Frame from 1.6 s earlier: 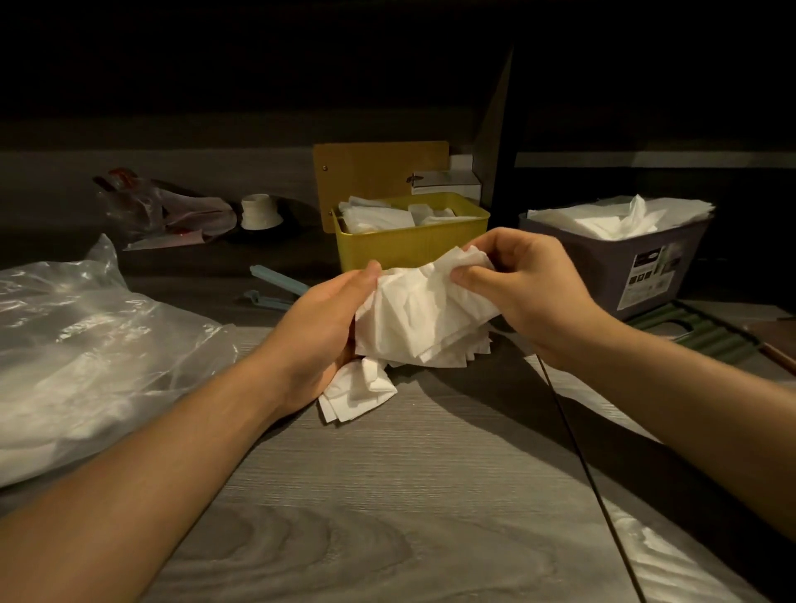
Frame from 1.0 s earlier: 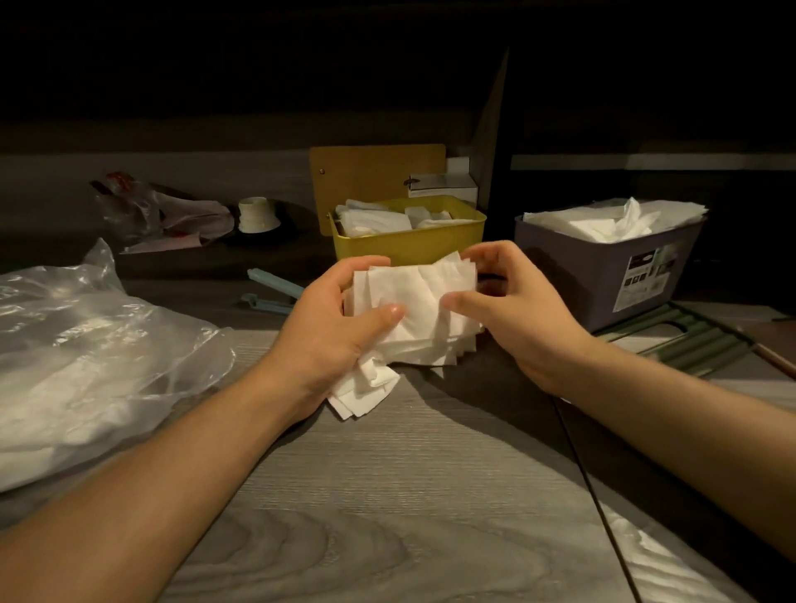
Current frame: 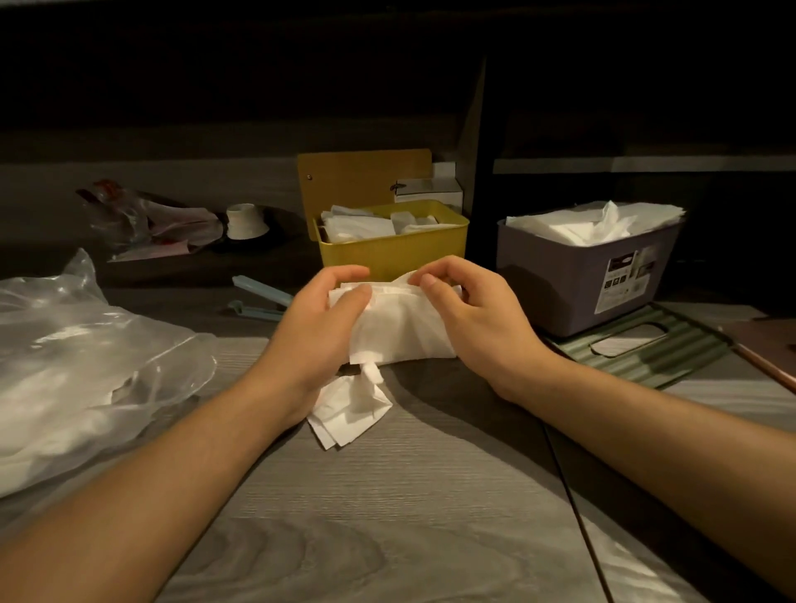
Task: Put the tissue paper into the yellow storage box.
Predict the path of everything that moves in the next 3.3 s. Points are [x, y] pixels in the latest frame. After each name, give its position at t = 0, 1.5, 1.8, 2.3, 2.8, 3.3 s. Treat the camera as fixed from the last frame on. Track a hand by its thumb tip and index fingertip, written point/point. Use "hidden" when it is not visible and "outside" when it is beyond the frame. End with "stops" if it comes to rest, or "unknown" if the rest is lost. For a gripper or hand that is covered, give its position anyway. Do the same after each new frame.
stack of white tissues: [398, 323] [405, 324] [394, 324] [394, 297] [359, 298] [384, 320]
crumpled white tissue: [350, 409] [350, 409] [350, 409] [336, 411] [357, 393] [382, 337]
left hand: [365, 277]/[373, 261] [391, 324]/[360, 241] [394, 326]/[364, 241] [377, 318]/[365, 271] [371, 320]/[366, 273] [364, 309]/[378, 296]
right hand: [422, 273]/[405, 280] [425, 273]/[413, 279] [404, 328]/[395, 260] [330, 380]/[340, 303] [364, 335]/[364, 300] [415, 305]/[402, 270]

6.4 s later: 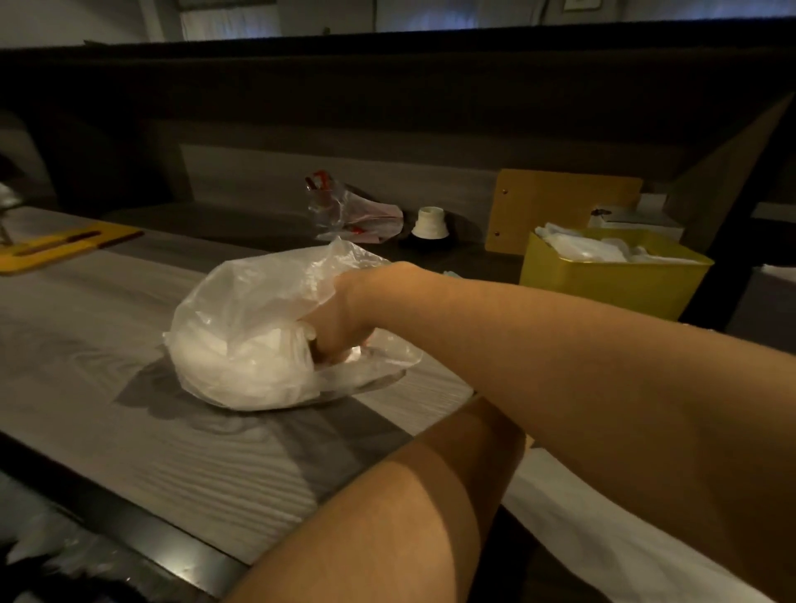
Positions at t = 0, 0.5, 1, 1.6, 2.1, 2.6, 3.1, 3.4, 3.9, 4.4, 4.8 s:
stack of white tissues: hidden hidden [658, 380] [616, 338] [577, 332] [585, 343] [589, 342] [579, 344] [595, 346] [624, 350] [632, 342]
small bunch of white tissues: hidden [340, 273] [598, 314] [709, 297] [686, 350] [705, 385] [723, 380] [736, 336] [600, 350] hidden hidden
clear plastic bag: [274, 329] [302, 308] [340, 306] stops

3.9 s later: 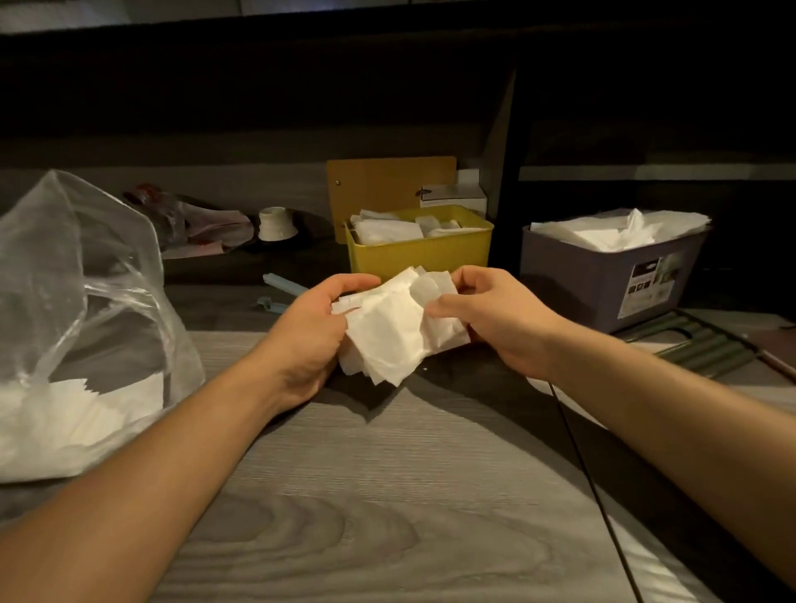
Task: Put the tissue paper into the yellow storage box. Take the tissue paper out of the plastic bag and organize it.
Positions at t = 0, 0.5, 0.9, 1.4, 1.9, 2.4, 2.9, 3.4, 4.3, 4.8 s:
stack of white tissues: [396, 323] [405, 323] [412, 314] [396, 325] [399, 328] [396, 327] [405, 315] [407, 318] [429, 143] [441, 213]
left hand: [379, 317]/[386, 280] [419, 329]/[396, 256] [407, 332]/[406, 257] [389, 307]/[384, 256] [396, 278]/[393, 259] [426, 339]/[389, 249] [401, 357]/[392, 245] [399, 332]/[401, 290] [400, 298]/[408, 283] [404, 308]/[409, 285]
right hand: [422, 312]/[427, 302] [438, 317]/[436, 264] [431, 309]/[424, 236] [405, 327]/[391, 266] [417, 331]/[409, 247] [426, 330]/[413, 259] [419, 338]/[415, 242] [424, 315]/[445, 236] [435, 136]/[479, 91] [453, 198]/[455, 205]

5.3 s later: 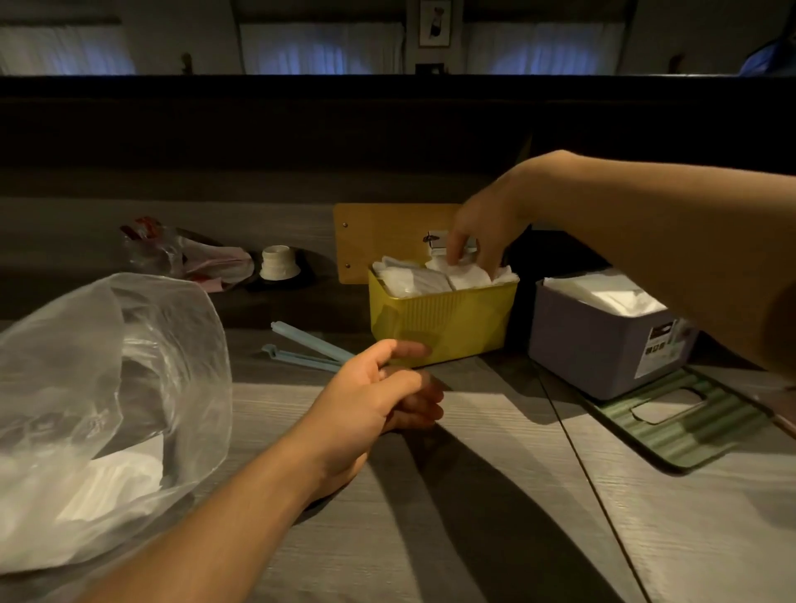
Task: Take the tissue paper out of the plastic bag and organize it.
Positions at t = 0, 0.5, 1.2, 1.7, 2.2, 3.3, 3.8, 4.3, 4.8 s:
stack of folded white tissues: [99, 487] [99, 487] [99, 487] [121, 483] [165, 518] [405, 417] [403, 371] [410, 389] [386, 370]
loose white tissue: hidden hidden hidden hidden hidden hidden [451, 433] [453, 445] [435, 448]
clear plastic bag: [112, 416] [112, 416] outside [34, 438] [88, 469] [139, 452] stops
left hand: [425, 375]/[433, 351] [421, 369]/[429, 345] [237, 512]/[277, 494] outside outside [364, 445]/[420, 395] [402, 388]/[415, 353] [441, 390]/[423, 333] [386, 372]/[389, 328]
right hand: [482, 277]/[450, 261] [485, 282]/[455, 283] [148, 401]/[116, 432] [27, 522]/[24, 497] [127, 590]/[59, 563] [455, 464]/[423, 421] [468, 448]/[456, 385] [459, 439]/[459, 406] [445, 445]/[424, 371]

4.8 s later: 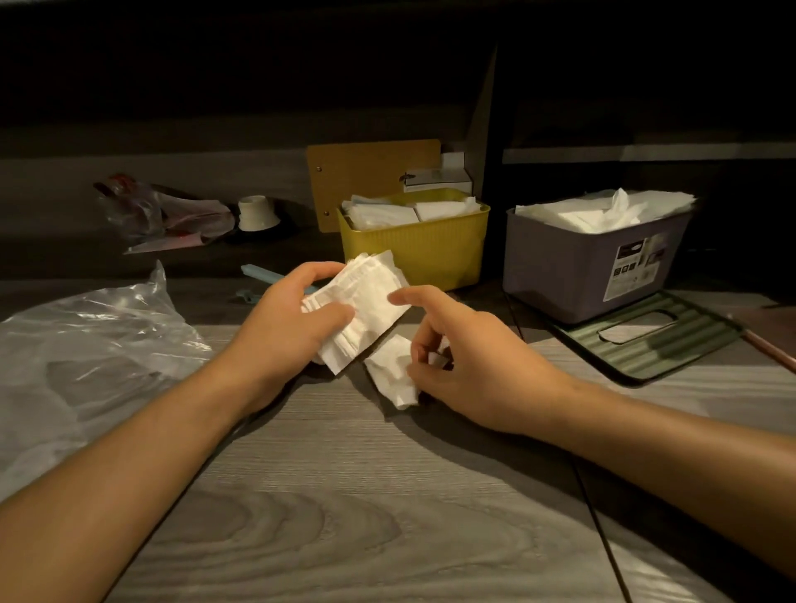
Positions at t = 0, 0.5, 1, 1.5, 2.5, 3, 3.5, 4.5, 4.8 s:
stack of folded white tissues: [358, 308] [361, 307] [357, 318] [371, 330] [396, 331] [389, 329] [390, 327] [399, 327] [400, 332]
loose white tissue: [393, 370] [395, 369] [397, 345] [403, 329] hidden hidden hidden hidden hidden
left hand: [348, 304]/[351, 261] [351, 306]/[352, 261] [351, 314]/[369, 283] [355, 274]/[383, 283] [391, 338]/[357, 246] [386, 324]/[362, 246] [363, 336]/[361, 242] [353, 325]/[339, 239] [378, 301]/[371, 238]
right hand: [404, 367]/[381, 298] [380, 392]/[365, 335] [402, 323]/[380, 319] [423, 298]/[423, 297] [416, 333]/[420, 269] [425, 318]/[443, 317] [442, 323]/[458, 327] [451, 328]/[428, 251] [430, 328]/[417, 256]

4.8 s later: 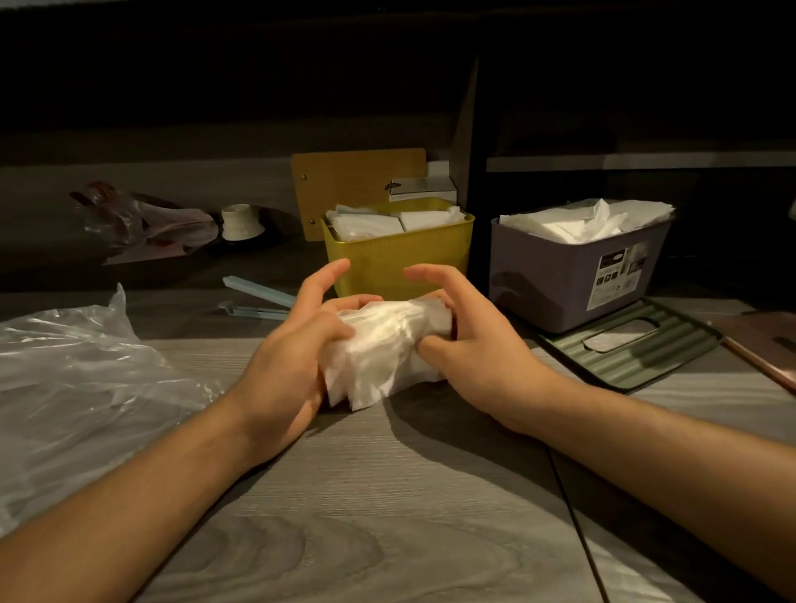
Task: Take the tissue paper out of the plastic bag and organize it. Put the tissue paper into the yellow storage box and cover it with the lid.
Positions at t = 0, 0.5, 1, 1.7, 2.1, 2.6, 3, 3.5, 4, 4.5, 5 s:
stack of folded white tissues: [383, 348] [386, 343] [376, 358] [396, 284] [369, 209] [363, 217] [359, 220] [356, 226] [356, 235] [317, 268] [330, 265]
yellow storage box: [398, 255] [398, 255] [398, 255] [398, 255] [398, 255] [398, 255] [398, 255] [398, 255] [398, 255] [373, 314] [381, 310]
left hand: [361, 315]/[354, 250] [369, 352]/[379, 300] [381, 340]/[381, 326] [359, 295]/[371, 283] [360, 307]/[374, 292] [368, 315]/[379, 295] [360, 316]/[375, 293] [365, 316]/[378, 293] [362, 315]/[372, 291] [286, 249]/[294, 225] [296, 254]/[302, 220]
right hand: [415, 341]/[401, 267] [404, 341]/[391, 311] [394, 351]/[390, 332] [404, 263]/[392, 247] [376, 204]/[371, 204] [360, 206]/[377, 162] [350, 220]/[338, 215] [360, 242]/[344, 235] [362, 254]/[348, 243] [318, 279]/[299, 258] [546, 281]/[519, 274]

